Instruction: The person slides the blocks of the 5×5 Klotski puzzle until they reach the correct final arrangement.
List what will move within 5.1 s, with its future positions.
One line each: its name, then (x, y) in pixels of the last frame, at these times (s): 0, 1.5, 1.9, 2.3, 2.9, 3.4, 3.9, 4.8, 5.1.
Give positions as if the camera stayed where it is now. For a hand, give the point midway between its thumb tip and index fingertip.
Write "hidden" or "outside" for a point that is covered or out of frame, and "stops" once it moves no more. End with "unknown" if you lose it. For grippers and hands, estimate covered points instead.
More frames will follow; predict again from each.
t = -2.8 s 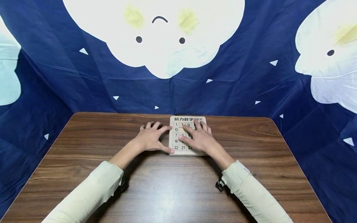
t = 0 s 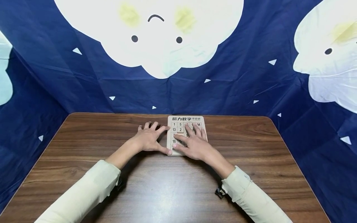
right hand: (169, 141) (169, 135) (168, 136) (168, 139) (168, 142) (167, 136) (168, 129) (168, 133) (168, 135)

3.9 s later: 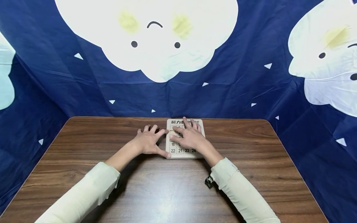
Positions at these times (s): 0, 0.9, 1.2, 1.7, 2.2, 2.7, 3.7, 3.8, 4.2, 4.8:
right hand: (167, 131) (167, 136) (167, 138) (172, 133) (172, 133) (167, 133) (175, 139) (175, 138) (175, 138) (171, 135)

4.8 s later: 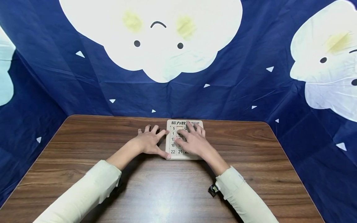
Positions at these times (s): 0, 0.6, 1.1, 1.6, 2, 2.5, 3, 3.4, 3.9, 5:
right hand: (171, 136) (173, 137) (174, 137) (177, 136) (180, 139) (176, 138) (178, 134) (180, 134) (180, 139) (177, 132)

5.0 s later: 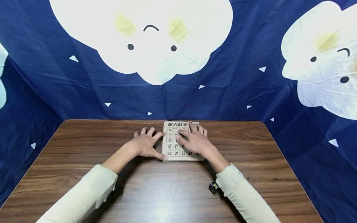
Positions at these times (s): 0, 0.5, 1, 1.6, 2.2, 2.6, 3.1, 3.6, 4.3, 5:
right hand: (173, 134) (172, 134) (166, 134) (171, 134) (166, 141) (164, 139) (165, 136) (170, 140) (165, 140) (170, 135)

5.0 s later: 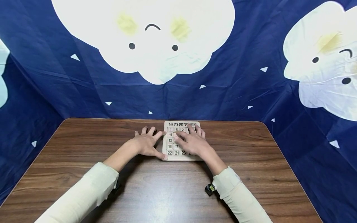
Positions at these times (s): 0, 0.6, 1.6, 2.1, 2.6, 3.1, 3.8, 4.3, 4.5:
right hand: (171, 135) (170, 138) (179, 134) (171, 135) (177, 135) (187, 135) (184, 137) (184, 136) (188, 139)

